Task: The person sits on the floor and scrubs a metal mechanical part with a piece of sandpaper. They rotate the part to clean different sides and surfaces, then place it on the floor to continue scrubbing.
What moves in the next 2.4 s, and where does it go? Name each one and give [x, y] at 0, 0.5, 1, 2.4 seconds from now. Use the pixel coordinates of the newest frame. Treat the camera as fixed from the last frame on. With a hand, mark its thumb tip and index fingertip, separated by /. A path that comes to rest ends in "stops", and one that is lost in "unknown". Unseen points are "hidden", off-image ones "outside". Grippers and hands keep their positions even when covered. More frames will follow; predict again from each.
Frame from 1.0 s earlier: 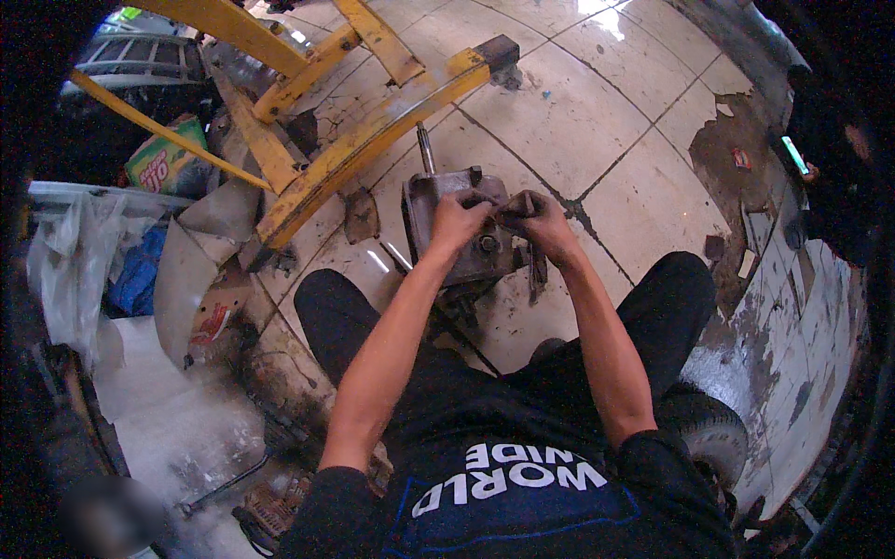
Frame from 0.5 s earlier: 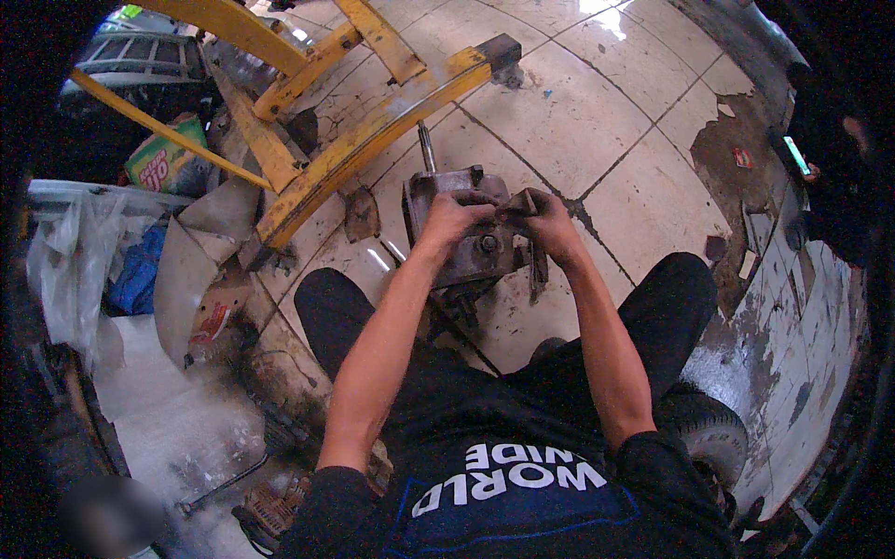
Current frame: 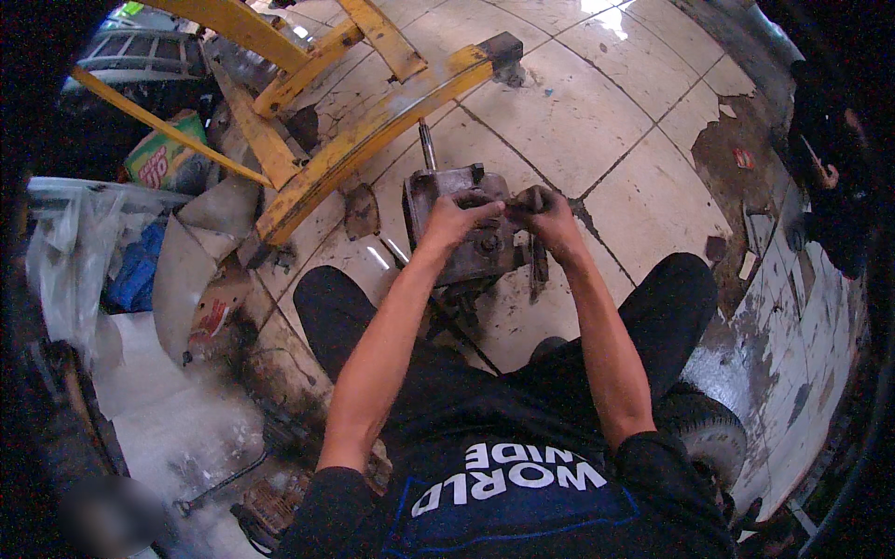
left hand: [497, 209]/[489, 201] [492, 209]/[489, 205] [468, 196]/[444, 170] [467, 198]/[454, 177]
right hand: [509, 212]/[514, 206] [500, 221]/[508, 210] [490, 223]/[497, 216] [509, 224]/[512, 220]

